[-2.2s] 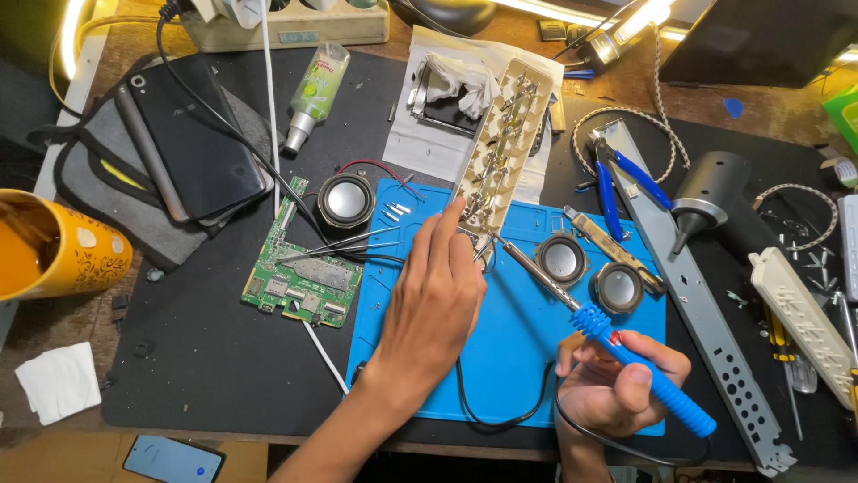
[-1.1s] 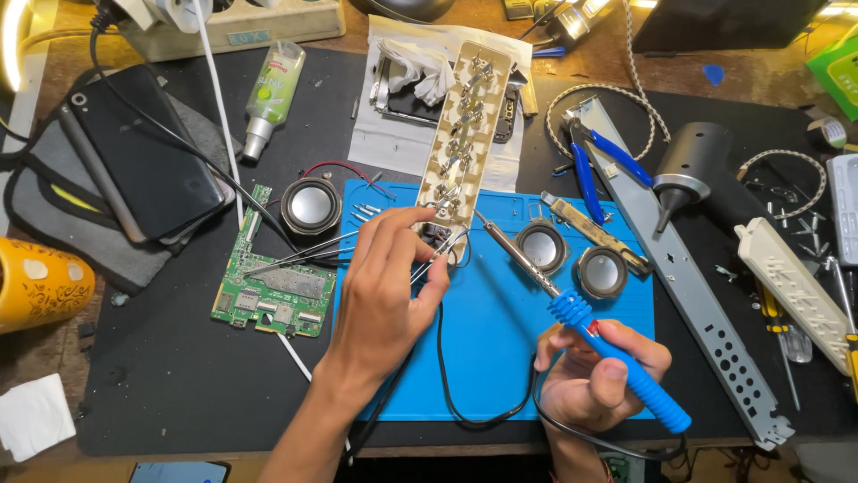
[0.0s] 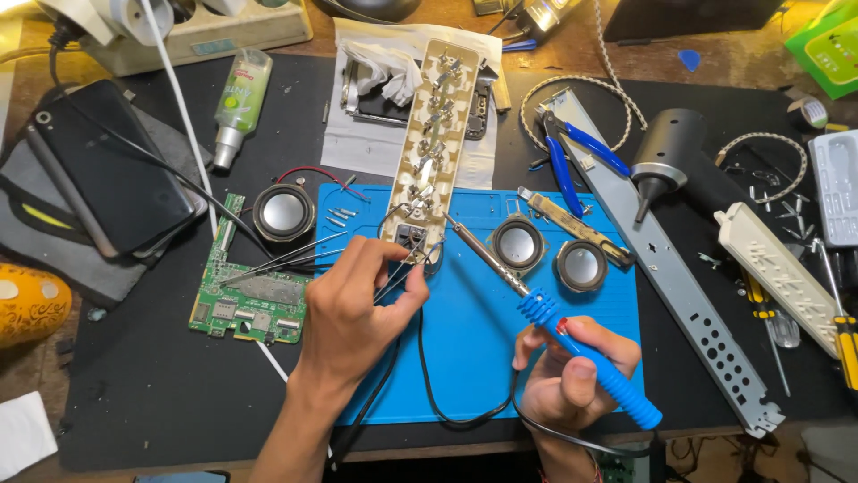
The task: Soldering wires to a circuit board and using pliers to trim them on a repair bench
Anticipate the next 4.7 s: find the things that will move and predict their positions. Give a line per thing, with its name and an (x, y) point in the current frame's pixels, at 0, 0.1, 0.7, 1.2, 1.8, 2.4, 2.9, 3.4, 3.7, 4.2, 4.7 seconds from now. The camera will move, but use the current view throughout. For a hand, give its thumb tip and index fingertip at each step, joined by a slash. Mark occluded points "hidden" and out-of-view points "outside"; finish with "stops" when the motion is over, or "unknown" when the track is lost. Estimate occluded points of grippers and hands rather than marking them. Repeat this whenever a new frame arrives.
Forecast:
blue soldering iron: (544, 313) (544, 315) (528, 312) stops
opened beige power strip with metal contacts: (433, 138) (427, 139) (398, 147) (396, 147) (401, 148) (402, 148) (409, 146) (398, 150) (393, 150) (377, 151) (360, 153)
black power cord with stripped wires: (377, 386) (369, 395) (327, 426) hidden hidden (324, 439) hidden hidden hidden hidden (344, 400)
left hand: (411, 267)/(401, 263) (407, 271)/(398, 261) (389, 271)/(380, 280) (392, 266)/(386, 268) (400, 265)/(387, 258) (391, 265)/(388, 268) (400, 261)/(397, 263) (391, 262)/(388, 271) (389, 263)/(386, 279) (372, 258)/(375, 293) (373, 260)/(373, 285)
right hand: (581, 355)/(575, 328) (574, 355)/(572, 328) (562, 353)/(568, 323) (560, 355)/(565, 325) (563, 357)/(566, 328) (568, 353)/(566, 326) (566, 351)/(564, 324) (564, 353)/(563, 326) (558, 353)/(562, 325) (562, 357)/(562, 328) (564, 357)/(566, 327)

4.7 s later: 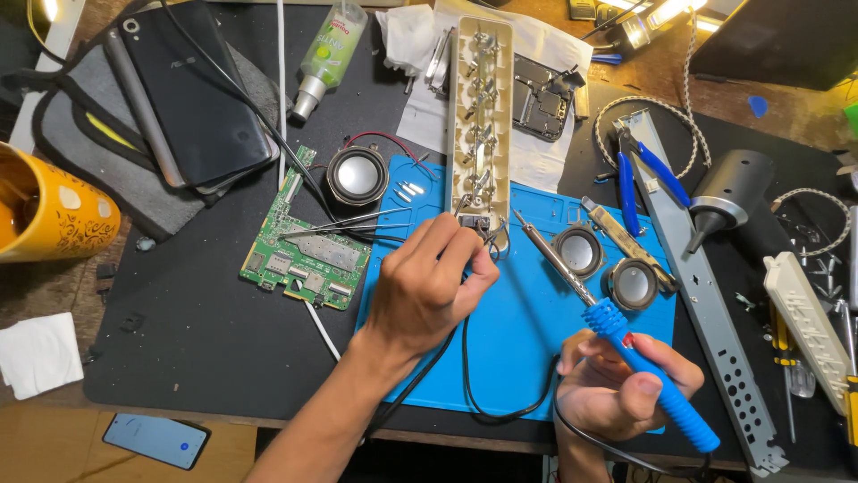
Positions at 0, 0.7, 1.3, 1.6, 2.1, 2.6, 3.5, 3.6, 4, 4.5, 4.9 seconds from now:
blue soldering iron: (610, 323) (608, 327) (603, 326) (606, 323) (627, 300) (627, 323) (630, 310) (630, 306) (646, 300) (635, 297) (632, 297)
opened beige power strip with metal contacts: (480, 129) (487, 141) (486, 142) (484, 143) (502, 151) (508, 152) (503, 148) stops
left hand: (464, 240)/(464, 265) (462, 247)/(459, 275) (458, 247)/(459, 278) (462, 248)/(457, 283) (470, 256)/(461, 284) (479, 256)/(470, 280) (473, 254)/(468, 282) stops
right hand: (653, 370)/(642, 341) (654, 378)/(641, 344) (653, 376)/(637, 340) (659, 361)/(639, 335) (689, 349)/(666, 314) (688, 363)/(655, 333) (700, 340)/(660, 318) (702, 335)/(659, 313) (727, 332)/(688, 308) (713, 322)/(673, 303) (708, 321)/(671, 306)

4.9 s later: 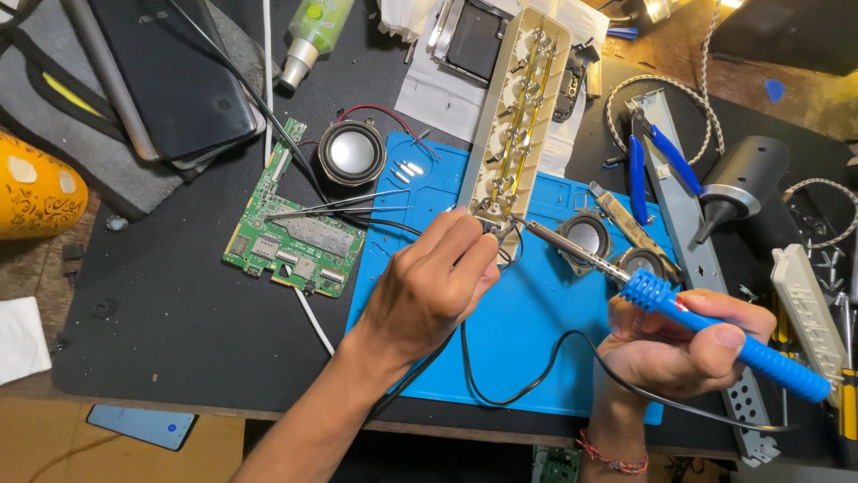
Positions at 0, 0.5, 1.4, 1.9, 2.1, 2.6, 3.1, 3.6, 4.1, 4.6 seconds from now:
right hand: (737, 322)/(691, 303) (734, 336)/(692, 306) (731, 344)/(689, 313) (728, 344)/(691, 313) (728, 341)/(687, 311) (731, 342)/(692, 312) (729, 343)/(689, 313) (729, 346)/(692, 315) stops

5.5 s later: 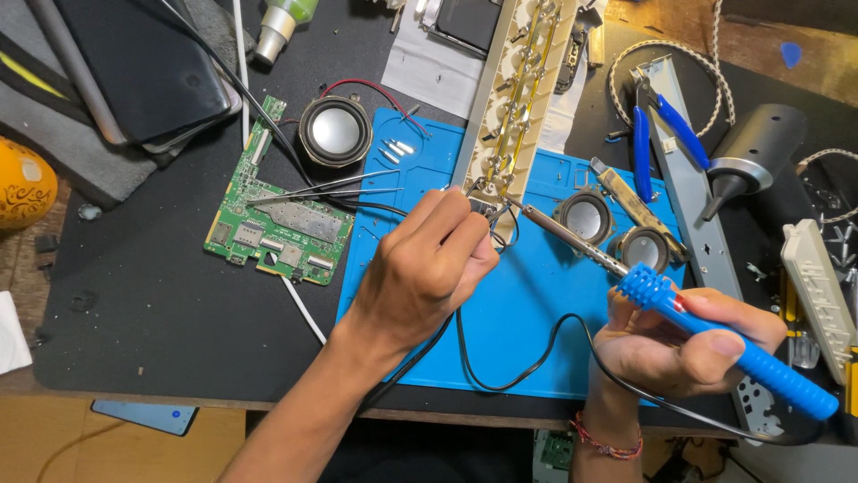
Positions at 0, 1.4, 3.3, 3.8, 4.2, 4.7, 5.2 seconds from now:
blue soldering iron: (648, 288) (649, 287) (661, 288) (674, 288) (660, 291) stops
opened beige power strip with metal contacts: (516, 105) (525, 99) (535, 98) (542, 92) stops
black power cord with stripped wires: (413, 360) (423, 359) (427, 361) (436, 361) stops
left hand: (469, 223)/(458, 258) (468, 222)/(469, 256) (482, 220)/(475, 253) (495, 223)/(487, 248) stops
right hand: (740, 337)/(701, 303) (743, 329)/(696, 296) (765, 330)/(703, 297) (770, 335)/(709, 299) (755, 329)/(698, 296) (750, 326)/(693, 297) (747, 330)/(692, 301)

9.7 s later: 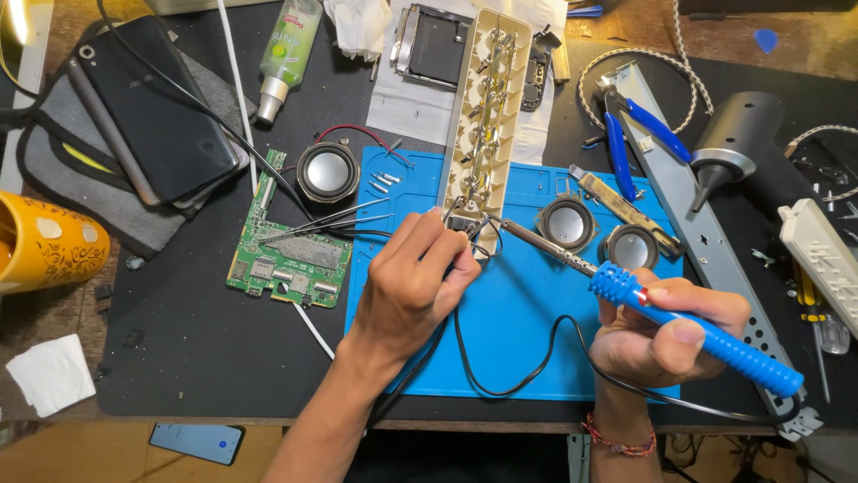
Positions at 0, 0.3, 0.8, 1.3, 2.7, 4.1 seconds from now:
blue soldering iron: (618, 284) (621, 286) (624, 286) (654, 278) (575, 270) (588, 278)
opened beige power strip with metal contacts: (487, 123) (486, 123) (486, 123) (503, 130) (496, 134) (457, 128)
black power cord with stripped wires: (414, 370) (414, 371) (415, 372) (429, 378) (418, 382) (396, 373)
left hand: (461, 240)/(455, 260) (461, 241)/(454, 262) (463, 241)/(454, 262) (475, 244)/(468, 263) (469, 247)/(458, 270) (445, 244)/(433, 273)
right hand: (690, 318)/(661, 296) (695, 317)/(665, 294) (701, 314)/(669, 294) (705, 341)/(684, 300) (566, 328)/(560, 315) (628, 310)/(627, 285)

